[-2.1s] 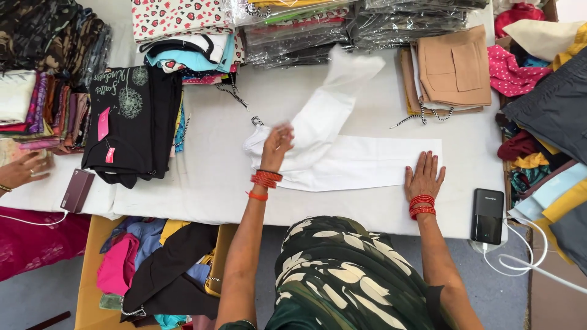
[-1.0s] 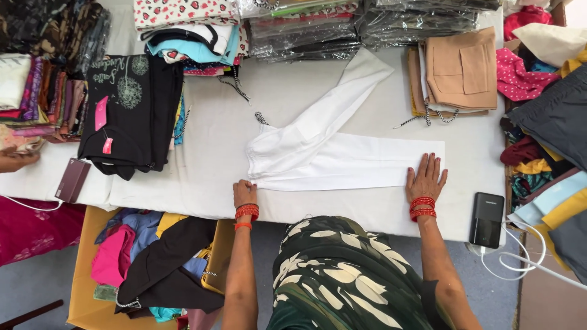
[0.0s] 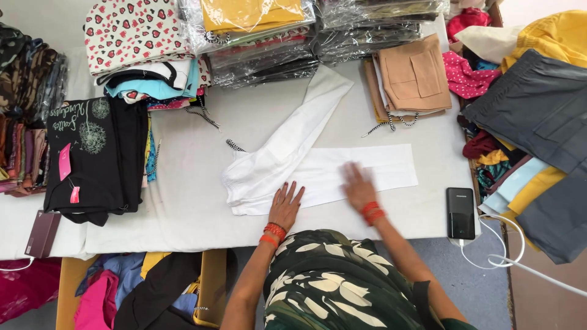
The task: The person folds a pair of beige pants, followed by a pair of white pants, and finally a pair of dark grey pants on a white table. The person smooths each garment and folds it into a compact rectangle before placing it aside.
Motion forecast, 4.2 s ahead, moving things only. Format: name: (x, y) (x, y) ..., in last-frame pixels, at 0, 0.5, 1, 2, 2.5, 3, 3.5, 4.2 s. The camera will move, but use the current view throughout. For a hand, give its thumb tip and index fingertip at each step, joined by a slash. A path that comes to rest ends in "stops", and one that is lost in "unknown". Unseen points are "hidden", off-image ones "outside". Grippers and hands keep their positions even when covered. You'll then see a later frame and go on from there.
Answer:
white drawstring pants: (307, 176) (307, 176) (307, 176) (307, 176) (313, 170) (313, 170) (322, 168) (325, 172)
left hand: (298, 203)/(303, 186) (296, 205)/(297, 198) (310, 190)/(310, 171) (250, 214)/(245, 204) (256, 195)/(251, 185) (252, 205)/(251, 200) (249, 206)/(250, 206) (250, 209)/(252, 208)
right hand: (342, 185)/(342, 166) (366, 166)/(383, 147) (394, 147)/(410, 129) (389, 161)/(396, 147) (350, 108)/(343, 90) (361, 96)/(357, 91) (399, 169)/(396, 164) (412, 181)/(406, 172)

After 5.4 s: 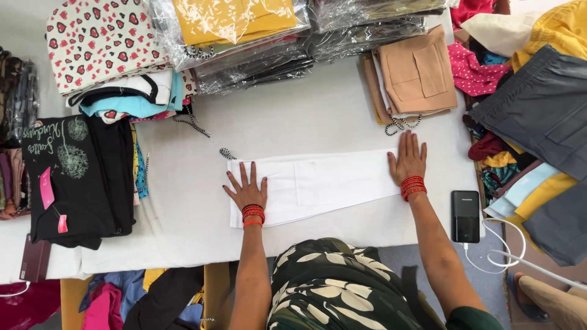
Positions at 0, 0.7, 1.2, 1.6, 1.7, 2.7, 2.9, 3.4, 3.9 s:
white drawstring pants: (319, 184) (319, 184) (319, 184) (319, 184) (319, 184) (323, 207) (321, 211) (322, 186) (322, 184)
left hand: (265, 178)/(253, 162) (306, 189)/(296, 169) (268, 225)/(256, 207) (262, 227)/(256, 211) (250, 225)/(256, 214) (214, 225)/(216, 222) (225, 198)/(226, 194) (233, 165)/(235, 159) (291, 197)/(274, 177)
right hand: (386, 153)/(402, 132) (323, 182)/(334, 158) (408, 168)/(428, 152) (395, 176)/(418, 158) (365, 192)/(380, 169) (424, 185)/(426, 179) (414, 172)/(414, 170) (409, 156)/(416, 155) (312, 197)/(317, 171)

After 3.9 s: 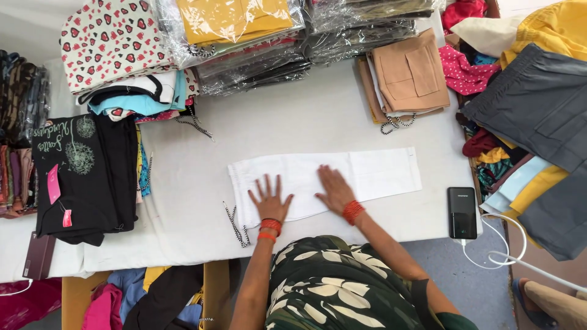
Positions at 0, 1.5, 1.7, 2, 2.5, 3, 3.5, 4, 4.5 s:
white drawstring pants: (319, 183) (319, 183) (319, 183) (319, 183) (319, 183) (319, 183) (329, 175) (323, 205) (328, 189)
left hand: (293, 194)/(277, 175) (269, 167)/(262, 151) (272, 169)/(263, 152) (284, 203)/(269, 185) (258, 212)/(240, 196) (258, 222)/(257, 212) (245, 195)/(250, 189) (231, 211)/(233, 205) (245, 169)/(241, 156)
right hand: (314, 194)/(319, 168) (399, 141)/(419, 124) (395, 142)/(419, 127) (333, 185)/(345, 162) (401, 164)/(424, 148) (398, 193)/(416, 173) (395, 189)/(403, 169) (420, 168)/(426, 179) (413, 154)/(424, 146)

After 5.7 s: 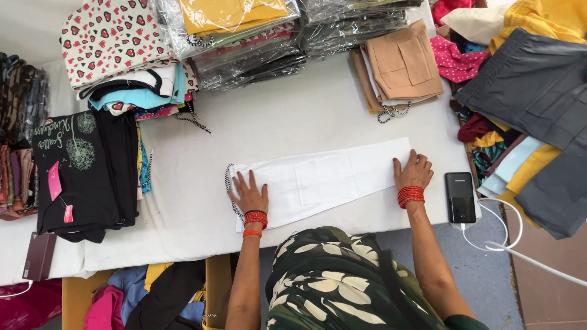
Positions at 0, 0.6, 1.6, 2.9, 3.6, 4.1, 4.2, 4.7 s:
white drawstring pants: (325, 180) (323, 181) (291, 187) (282, 193) (290, 189) (306, 182) (317, 179) (309, 181)
left hand: (265, 185)/(249, 171) (296, 182)/(292, 171) (302, 166)/(315, 168) (313, 190)/(303, 170) (303, 196)/(297, 182) (319, 193)/(316, 178) (331, 193)/(330, 176) (331, 193)/(335, 188)
right hand: (396, 160)/(415, 150) (397, 165)/(413, 161) (341, 182)/(350, 163) (321, 180)/(326, 157) (339, 177)/(354, 174) (357, 171)/(365, 171) (366, 167)/(374, 166) (317, 177)/(326, 173)

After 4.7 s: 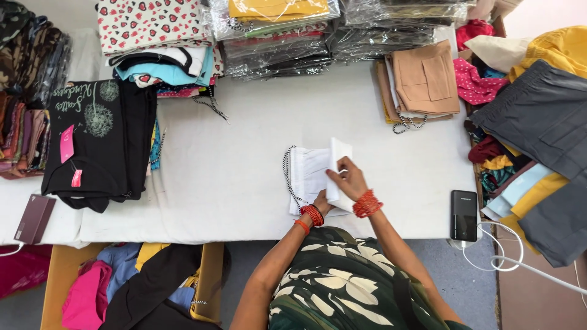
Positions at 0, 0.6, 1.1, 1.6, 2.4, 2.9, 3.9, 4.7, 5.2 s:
white drawstring pants: (317, 176) (316, 180) (316, 180) (316, 180) (320, 176) (443, 94) (420, 75) stops
dark grey pants: (545, 130) (545, 130) (545, 130) (545, 130) (545, 130) (545, 130) (545, 130) (568, 154) (357, 172)
left hand: (336, 192)/(340, 188) (301, 213)/(305, 213) (319, 191)/(315, 171) (293, 185)/(277, 174) (312, 165)/(305, 166) (434, 71)/(424, 70) (335, 146)/(335, 137) (293, 211)/(299, 206) (298, 172)/(304, 170)
right hand: (329, 171)/(337, 169) (345, 169)/(349, 160) (315, 191)/(318, 168) (353, 181)/(361, 161) (407, 164)/(420, 152) (408, 167)/(420, 156) (401, 170)/(413, 159) (492, 127)/(496, 122) (328, 191)/(317, 194)

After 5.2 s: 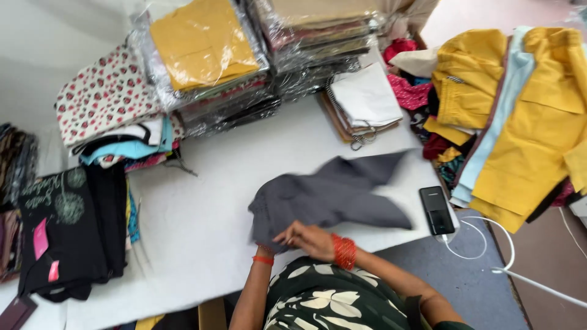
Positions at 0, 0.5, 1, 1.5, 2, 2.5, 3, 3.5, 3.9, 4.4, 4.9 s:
dark grey pants: (326, 197) (309, 195) (302, 199) (314, 203) (314, 204) (314, 204) (319, 203) stops
left hand: (279, 210)/(286, 206) (252, 227)/(259, 226) (224, 219)/(248, 210) (265, 217)/(269, 216) (281, 202)/(280, 195) (273, 193)/(285, 191) (283, 198)/(293, 196) (277, 198)/(290, 196) (280, 200)/(296, 197) (277, 202)/(291, 199) (287, 206)/(300, 205)
right hand: (306, 221)/(297, 226) (318, 224)/(314, 196) (352, 169)/(347, 162) (288, 203)/(290, 196) (291, 189)/(292, 190) (297, 185)/(293, 191) (300, 188)/(300, 191) (292, 195)/(297, 188) (303, 179)/(296, 189) (303, 185)/(298, 192) (305, 192)/(298, 192)

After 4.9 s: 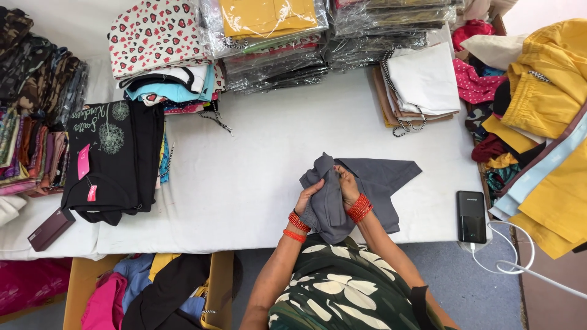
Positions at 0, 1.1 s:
right hand: (339, 169)/(331, 167) (336, 190)/(335, 194)

